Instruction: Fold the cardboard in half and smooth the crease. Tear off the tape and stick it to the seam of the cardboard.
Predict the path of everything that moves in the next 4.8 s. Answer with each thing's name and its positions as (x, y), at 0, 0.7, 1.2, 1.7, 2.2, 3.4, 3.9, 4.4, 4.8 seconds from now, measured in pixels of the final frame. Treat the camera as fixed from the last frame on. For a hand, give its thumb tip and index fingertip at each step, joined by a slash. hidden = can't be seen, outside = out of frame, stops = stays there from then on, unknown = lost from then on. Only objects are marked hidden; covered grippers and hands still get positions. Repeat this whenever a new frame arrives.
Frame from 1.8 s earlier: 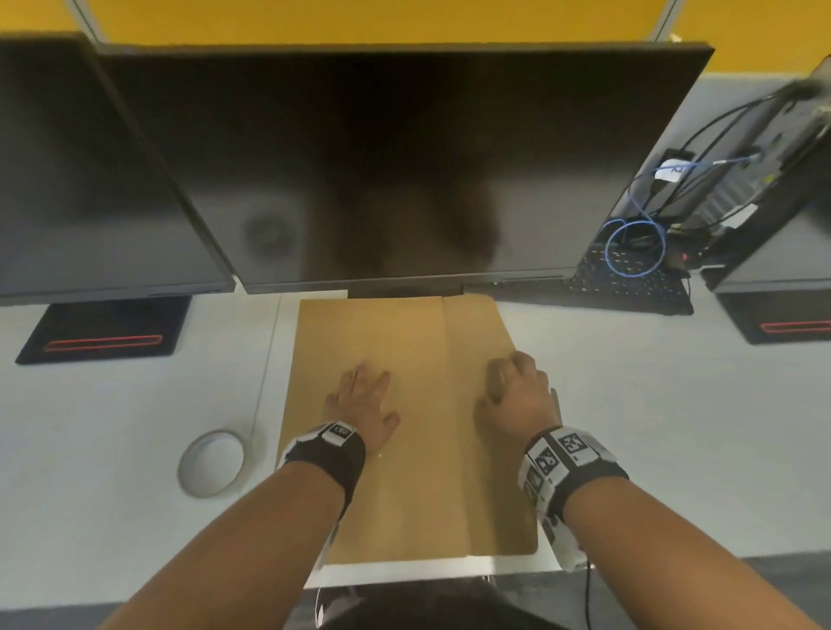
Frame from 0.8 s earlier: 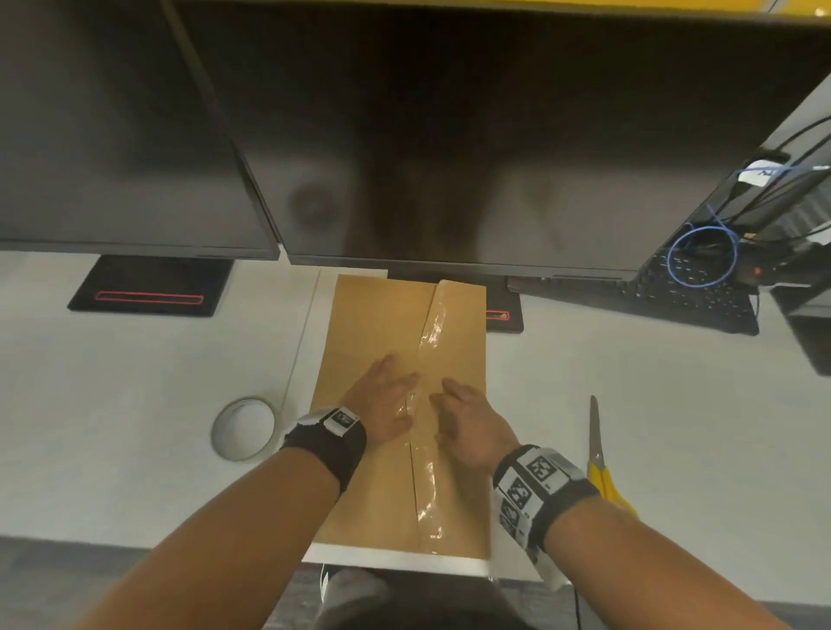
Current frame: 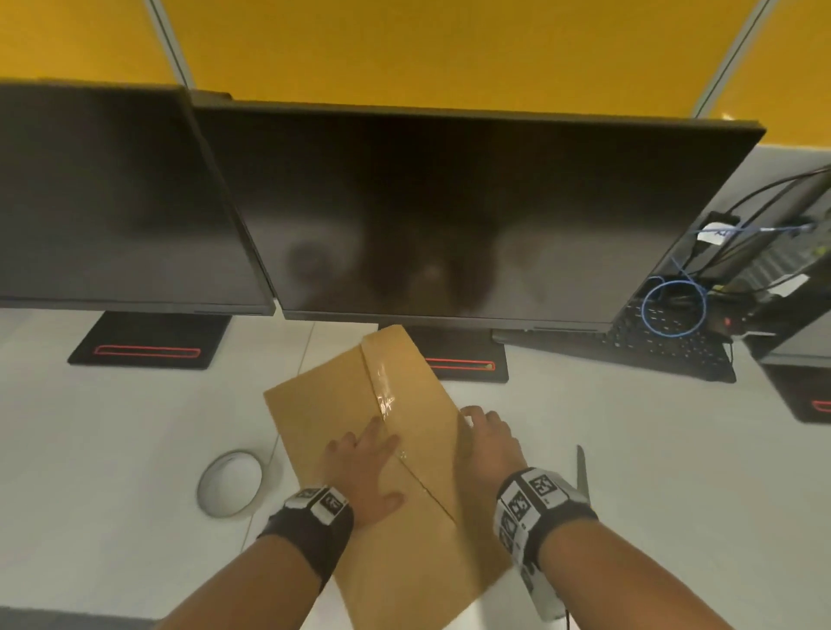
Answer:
brown cardboard envelope: (390, 474) (410, 461) (414, 459) (416, 469) (416, 484) stops
roll of clear tape: (231, 483) (231, 483) (231, 483) (231, 483) (231, 483) (173, 513) (267, 434) (400, 428) (458, 414)
left hand: (405, 492)/(400, 430) (407, 485)/(391, 434) (394, 493)/(376, 432) (398, 514)/(370, 452) (404, 514)/(401, 445) (253, 518)/(266, 444) (319, 426)/(317, 384) (401, 426)/(411, 384) (451, 419)/(448, 399)
right hand: (466, 452)/(463, 416) (440, 461)/(435, 428) (478, 456)/(439, 425) (427, 479)/(422, 439) (427, 491)/(421, 448) (350, 472)/(344, 447) (329, 448)/(325, 416) (410, 421)/(404, 418) (465, 401)/(458, 406)

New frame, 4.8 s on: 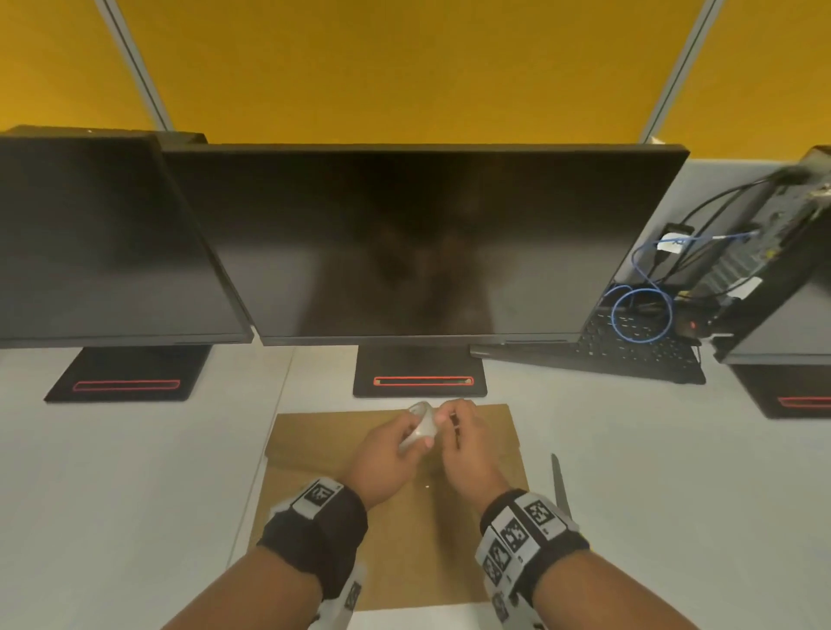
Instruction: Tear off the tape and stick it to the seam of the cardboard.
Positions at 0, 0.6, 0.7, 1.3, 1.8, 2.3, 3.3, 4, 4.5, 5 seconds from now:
roll of clear tape: (418, 427) (415, 420) (422, 417) (415, 427) (383, 444) (371, 454) (361, 465) (379, 475) hidden hidden
left hand: (427, 435)/(425, 415) (433, 413)/(420, 433) (435, 416)/(430, 430) (408, 381)/(401, 430) (417, 422)/(375, 446) (399, 427)/(369, 452) (390, 438)/(365, 449) (402, 461)/(382, 463) (397, 462)/(389, 467) (395, 463)/(394, 469)
right hand: (441, 416)/(434, 421) (448, 403)/(446, 403) (446, 402)/(451, 400) (479, 402)/(487, 408) (487, 410)/(495, 416) (515, 413)/(524, 419) (523, 434)/(519, 436) (520, 445)/(533, 452) (519, 448)/(527, 457) (526, 451)/(522, 458)

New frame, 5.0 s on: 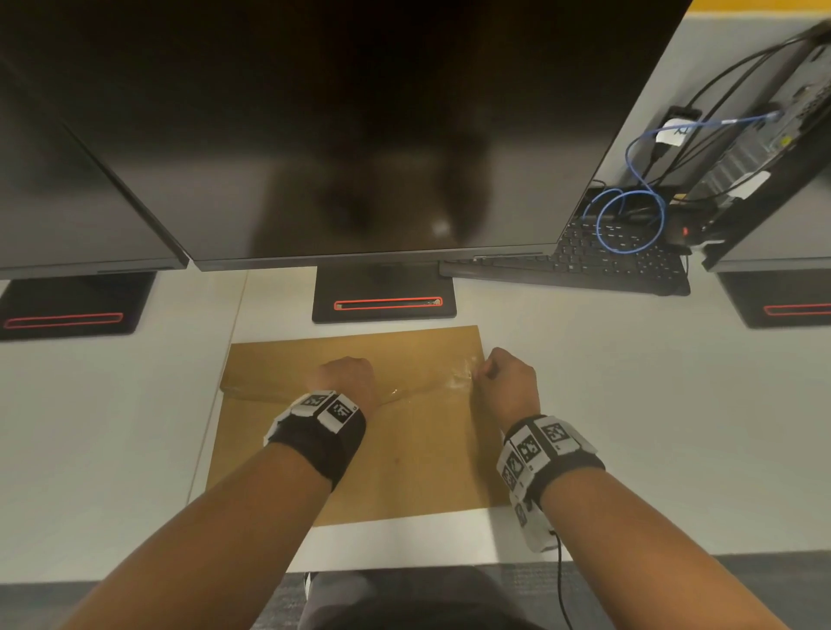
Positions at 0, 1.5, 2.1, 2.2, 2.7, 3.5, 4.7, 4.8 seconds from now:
roll of clear tape: hidden hidden hidden hidden (313, 418) hidden (294, 384) (294, 384)
left hand: (354, 389)/(355, 394) (354, 387)/(359, 387) (351, 388)/(358, 386) (357, 387)/(355, 385) (345, 387)/(315, 409) (327, 400)/(302, 411) (393, 434)/(391, 390) (399, 424)/(394, 385)
right hand: (493, 371)/(488, 379) (500, 376)/(486, 372) (403, 396)/(395, 401) (389, 397)/(390, 400) (371, 395)/(398, 387) (350, 402)/(404, 367) (413, 390)/(409, 390) (428, 385)/(428, 382)

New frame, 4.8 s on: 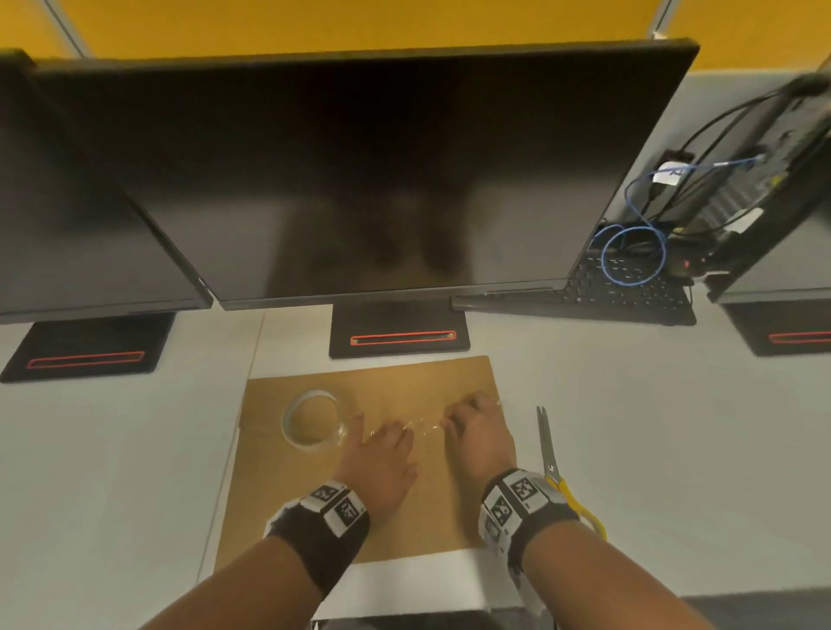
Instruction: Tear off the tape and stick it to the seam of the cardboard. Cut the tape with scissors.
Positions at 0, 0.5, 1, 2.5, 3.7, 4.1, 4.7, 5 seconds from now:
yellow-handled scissors: (553, 475) (558, 483) (564, 490) (377, 407) (432, 439) (418, 444) stops
left hand: (420, 460)/(412, 420) (449, 469)/(444, 411) (450, 470)/(444, 414) (340, 369)/(344, 374) (346, 427)/(343, 420) (347, 425)/(344, 427) stops
right hand: (446, 418)/(445, 415) (472, 411)/(485, 404) (537, 419)/(534, 410) (399, 428)/(380, 399) (462, 450)/(431, 423) (450, 452)/(417, 427) (444, 444)/(411, 424) (448, 444)/(416, 428)

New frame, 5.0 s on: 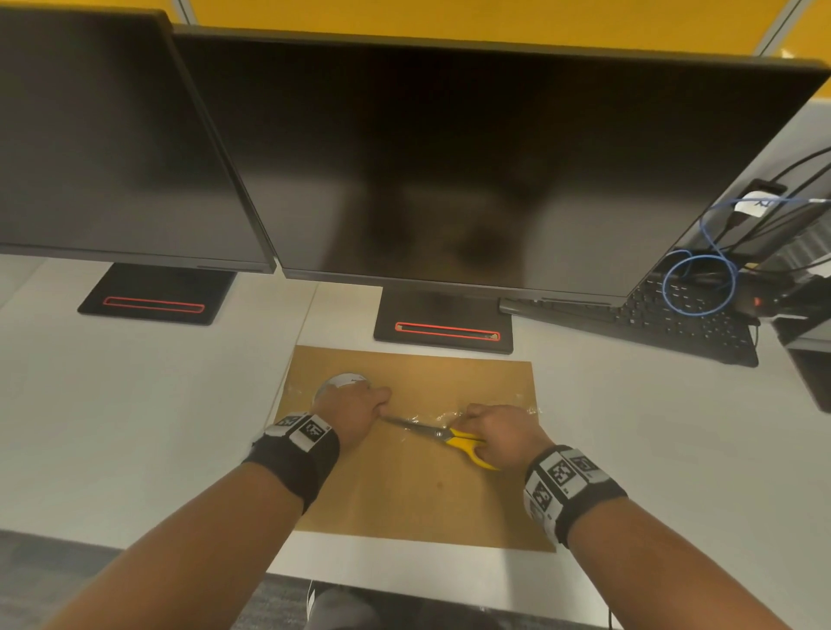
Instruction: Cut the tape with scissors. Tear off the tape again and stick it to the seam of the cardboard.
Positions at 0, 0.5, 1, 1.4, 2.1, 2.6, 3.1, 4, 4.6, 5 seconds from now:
roll of clear tape: (343, 394) (346, 388) (377, 378) (384, 377) (381, 391) (364, 388) (340, 381) (319, 392) (316, 376) (311, 374)
yellow-handled scissors: (445, 435) (497, 390) (566, 406) stops
left hand: (381, 401)/(376, 407) (374, 405)/(382, 397) (401, 397)/(412, 387) (411, 391)/(420, 386) (395, 398)/(402, 390) (387, 378)/(383, 373) (378, 361)/(331, 380) (353, 357)/(323, 378) (342, 354)/(313, 371) (338, 363)/(309, 374)
right hand: (478, 442)/(448, 421) (507, 424)/(502, 383) (563, 436)/(576, 410) (571, 434)/(571, 421) (400, 391)/(403, 387) (404, 377)/(410, 388) (401, 377)/(410, 389) (411, 398)/(421, 412) (417, 410)/(426, 423) (425, 405)/(435, 416)

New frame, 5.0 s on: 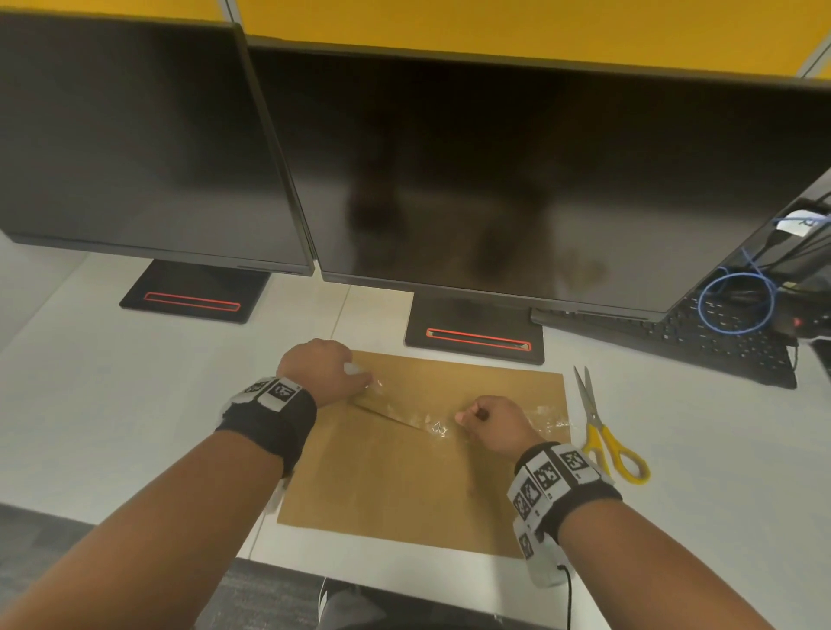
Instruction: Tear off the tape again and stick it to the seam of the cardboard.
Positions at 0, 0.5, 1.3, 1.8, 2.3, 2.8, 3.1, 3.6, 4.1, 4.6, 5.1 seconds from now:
roll of clear tape: (345, 377) (338, 380) (314, 377) hidden hidden hidden hidden (304, 388) (301, 387) hidden hidden
left hand: (375, 368)/(346, 377) (367, 369)/(351, 364) (346, 375)/(320, 377) (328, 382)/(323, 385) (322, 391)/(328, 397) (323, 392)/(330, 397) (332, 388)/(328, 393) (332, 374)/(308, 379) (321, 373)/(299, 378) (319, 369)/(296, 378) (311, 371)/(300, 381)
right hand: (457, 412)/(469, 424) (456, 425)/(462, 435) (444, 425)/(450, 433) (445, 426)/(452, 431) (447, 429)/(448, 434) (423, 418)/(414, 417) (375, 424)/(358, 408) (370, 427)/(344, 397) (372, 441)/(333, 393) (367, 447)/(330, 394) (356, 443)/(319, 394)

